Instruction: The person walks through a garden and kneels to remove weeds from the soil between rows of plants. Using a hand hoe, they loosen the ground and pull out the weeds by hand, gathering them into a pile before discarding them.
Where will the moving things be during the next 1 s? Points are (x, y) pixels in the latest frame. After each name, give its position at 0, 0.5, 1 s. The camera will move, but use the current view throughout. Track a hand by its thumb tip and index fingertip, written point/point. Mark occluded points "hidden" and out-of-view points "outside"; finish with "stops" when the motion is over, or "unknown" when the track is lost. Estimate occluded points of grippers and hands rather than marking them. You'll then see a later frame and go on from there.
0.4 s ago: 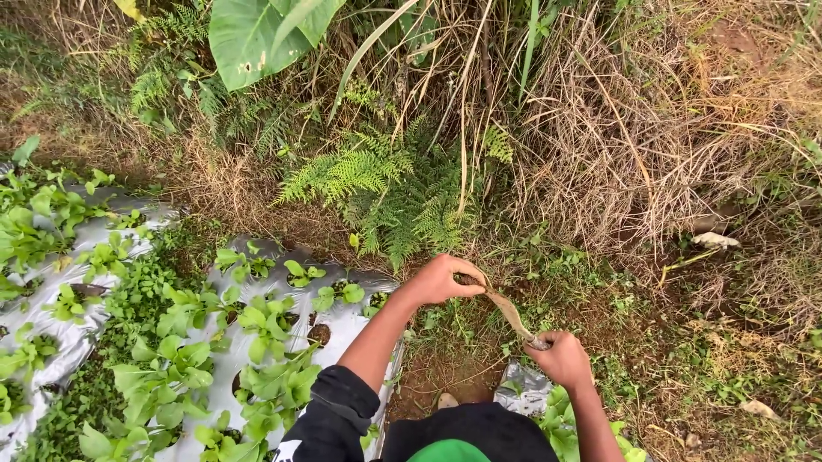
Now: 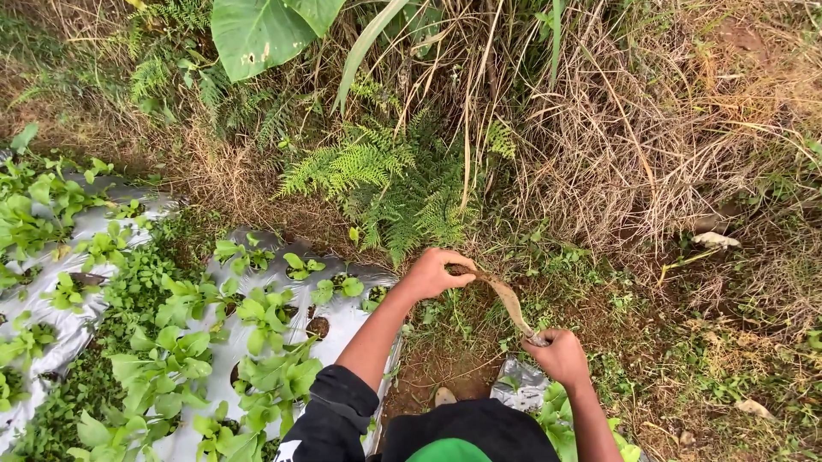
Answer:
curved metal sickle: (509, 300) (516, 290) (524, 285)
left hand: (471, 278)/(476, 273) (458, 277)/(463, 268) (450, 272)/(454, 267)

